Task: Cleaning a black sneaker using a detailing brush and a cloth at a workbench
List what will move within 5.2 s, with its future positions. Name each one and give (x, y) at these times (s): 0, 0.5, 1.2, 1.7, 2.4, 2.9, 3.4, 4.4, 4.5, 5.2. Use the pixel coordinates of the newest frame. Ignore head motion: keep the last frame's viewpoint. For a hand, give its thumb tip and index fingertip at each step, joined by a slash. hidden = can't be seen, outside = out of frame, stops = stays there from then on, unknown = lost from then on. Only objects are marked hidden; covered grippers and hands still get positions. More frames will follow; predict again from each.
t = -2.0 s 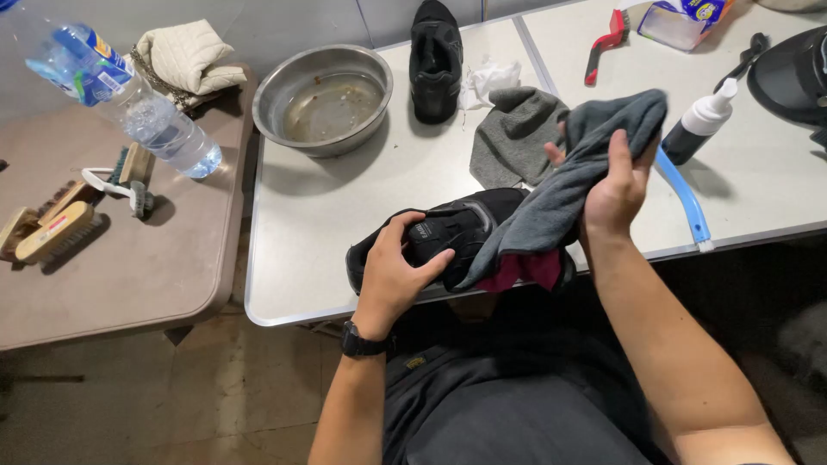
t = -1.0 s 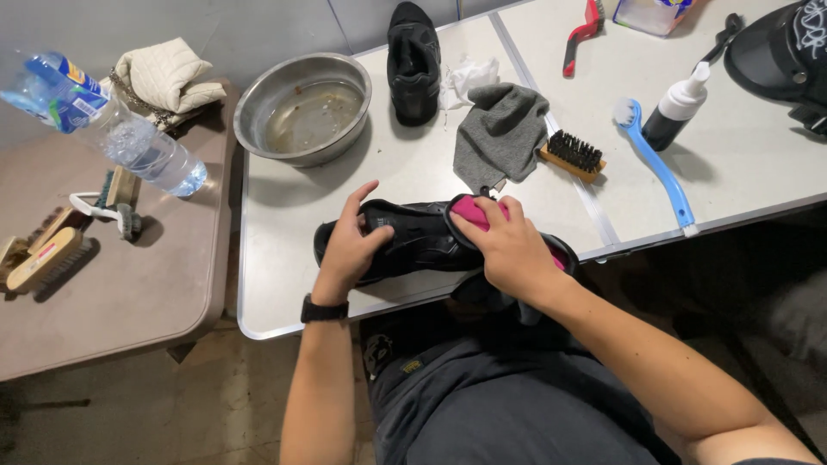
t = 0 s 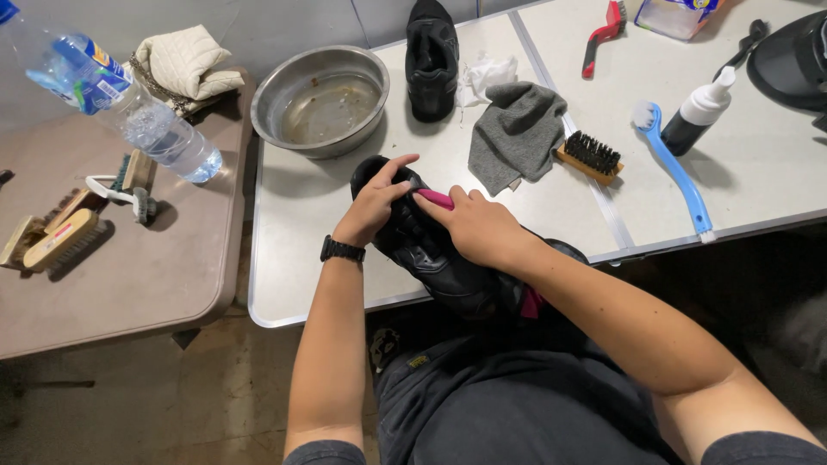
black sneaker: (429, 245) (430, 247) (433, 247) (447, 236) stops
grey and pink cloth: (498, 258) (505, 266) (519, 272) (527, 287) (450, 281) (463, 280) (460, 285) (522, 290) (525, 286) (488, 294)
left hand: (408, 188)/(417, 155) (407, 188)/(413, 155) (414, 258)/(423, 190) (433, 236)/(411, 185) (417, 217)/(410, 190) (418, 235)/(404, 196) (414, 236)/(406, 197) (427, 236)/(414, 190) stops
right hand: (455, 219)/(420, 196) (484, 235)/(440, 224) (517, 247)/(469, 241) (501, 280)/(497, 234) (463, 311)/(432, 263) (458, 305)/(446, 242) (462, 307)/(445, 248) (501, 265)/(485, 216) (498, 255)/(484, 209) (471, 302)/(460, 241)

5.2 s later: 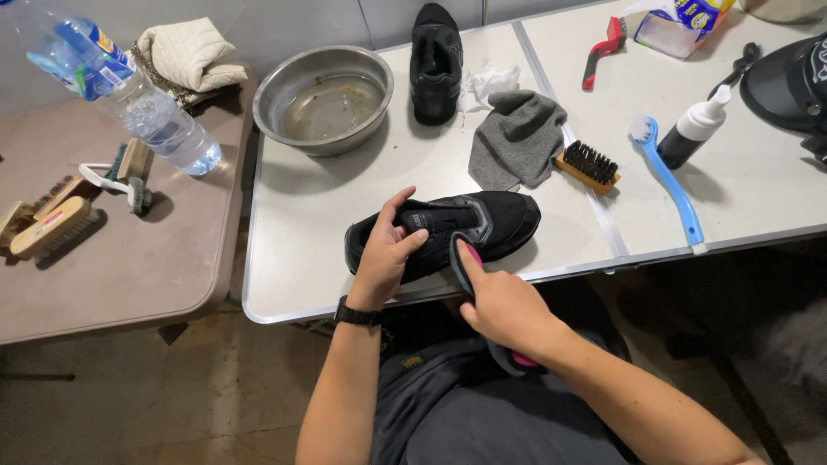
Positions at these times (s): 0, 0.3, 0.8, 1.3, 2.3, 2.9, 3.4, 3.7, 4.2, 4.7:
grey and pink cloth: (485, 297) (445, 290) (546, 290) (548, 295) (542, 298) (539, 301) (540, 297) (538, 298) (540, 302) (543, 304)
left hand: (423, 234)/(410, 192) (418, 229)/(410, 194) (432, 238)/(400, 182) (453, 254)/(421, 183) (445, 259)/(435, 207) (440, 255)/(432, 210) (441, 258)/(434, 214) (441, 257)/(436, 216) (441, 257)/(435, 216) (442, 263)/(427, 209)
right hand: (468, 304)/(458, 244) (445, 312)/(417, 256) (547, 261)/(548, 205) (542, 263)/(550, 208) stops

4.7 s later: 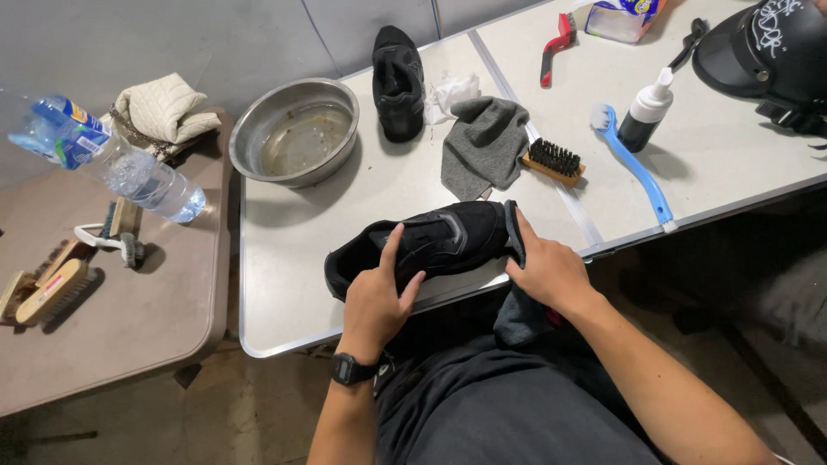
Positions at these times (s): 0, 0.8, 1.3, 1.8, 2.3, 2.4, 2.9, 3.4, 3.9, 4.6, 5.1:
black sneaker: (424, 245) (415, 256) (407, 255) (406, 252) (404, 240) (402, 242) (406, 249) (418, 244) (415, 232) (415, 230) (411, 226)
grey and pink cloth: (523, 300) (510, 286) (490, 268) (483, 260) (432, 285) (435, 286) (452, 278) (439, 303) (430, 304) (425, 298) (427, 292)
left hand: (420, 274)/(398, 224) (364, 292)/(333, 259) (333, 267)/(328, 252) (336, 272)/(338, 255) (336, 271)/(337, 257) (335, 272)/(337, 258) (345, 283)/(337, 263) (357, 280)/(339, 252) (354, 264)/(349, 248) (351, 259)/(348, 246) (348, 257)/(347, 248)
right hand: (514, 264)/(518, 209) (505, 260)/(505, 197) (487, 279)/(480, 219) (480, 277)/(473, 218) (436, 316)/(417, 266) (446, 310)/(422, 261) (447, 288)/(442, 230) (424, 305)/(398, 250) (427, 304)/(400, 252) (429, 313)/(398, 267) (425, 310)/(407, 260)

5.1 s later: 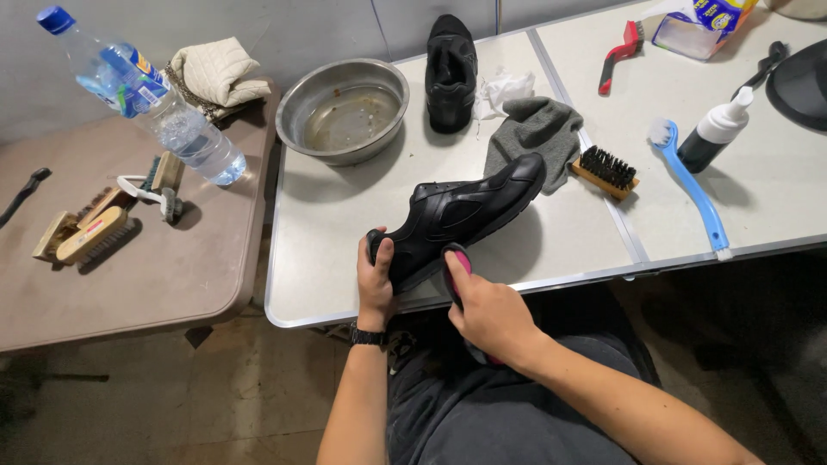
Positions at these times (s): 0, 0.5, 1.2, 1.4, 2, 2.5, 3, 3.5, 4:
grey and pink cloth: (463, 287) (470, 282) (424, 288) (428, 294) (471, 294) (478, 295) (513, 286) (521, 282) (501, 296)
left hand: (386, 240)/(385, 231) (381, 243)/(388, 234) (424, 274)/(381, 228) (431, 280)/(381, 228) (429, 278)/(381, 226) (431, 281)/(382, 226) (423, 273)/(380, 226) (428, 283)/(383, 230) (436, 288)/(387, 232)
right hand: (458, 304)/(446, 252) (471, 288)/(453, 235) (432, 308)/(397, 267) (435, 309)/(402, 264) (463, 289)/(446, 229) (466, 270)/(460, 206) (514, 264)/(501, 211) (511, 259)/(503, 200) (481, 275)/(466, 216)

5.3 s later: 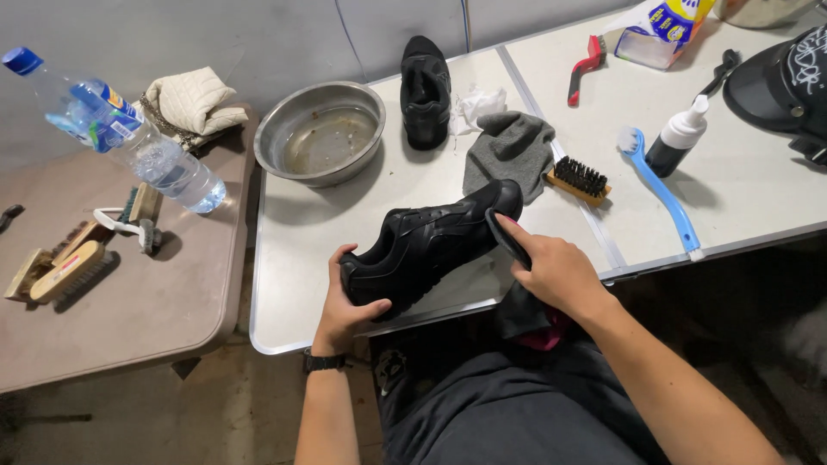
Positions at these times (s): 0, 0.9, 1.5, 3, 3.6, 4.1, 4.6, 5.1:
black sneaker: (429, 245) (425, 248) (420, 248) (420, 244) (417, 239) (413, 235) stops
grey and pink cloth: (527, 297) (531, 277) (477, 272) (467, 281) (456, 291) (412, 309) (426, 286) (419, 285)
left hand: (393, 307)/(354, 247) (386, 310)/(350, 251) (383, 306)/(350, 252) (386, 304)/(351, 251) (383, 297)/(348, 250) stops
right hand: (520, 266)/(498, 216) (514, 237)/(507, 182) (476, 293)/(469, 231) (476, 305)/(454, 258) (451, 303)/(446, 248) (419, 332)/(393, 283) (433, 298)/(407, 250) (428, 298)/(394, 253)

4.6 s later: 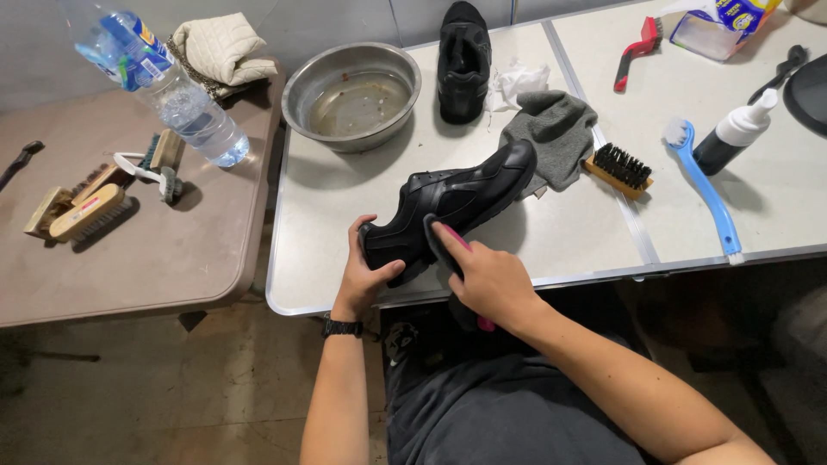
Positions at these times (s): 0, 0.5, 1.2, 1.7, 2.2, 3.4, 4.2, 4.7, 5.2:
grey and pink cloth: (452, 265) (446, 263) (438, 263) (449, 268) (440, 268) (455, 269) (492, 275) (519, 272) (501, 283)
left hand: (405, 265)/(373, 216) (406, 266)/(374, 216) (407, 265)/(376, 214) (401, 254)/(374, 214) (400, 248)/(375, 213) (401, 252)/(376, 212) (399, 253)/(375, 213) (407, 265)/(376, 216) (404, 261)/(375, 217)
right hand: (458, 277)/(436, 226) (454, 276)/(424, 227) (445, 279)/(417, 231) (458, 286)/(431, 238) (442, 277)/(416, 226) (459, 266)/(437, 213) (494, 256)/(478, 203) (520, 235)/(519, 176) (489, 264)/(477, 218)

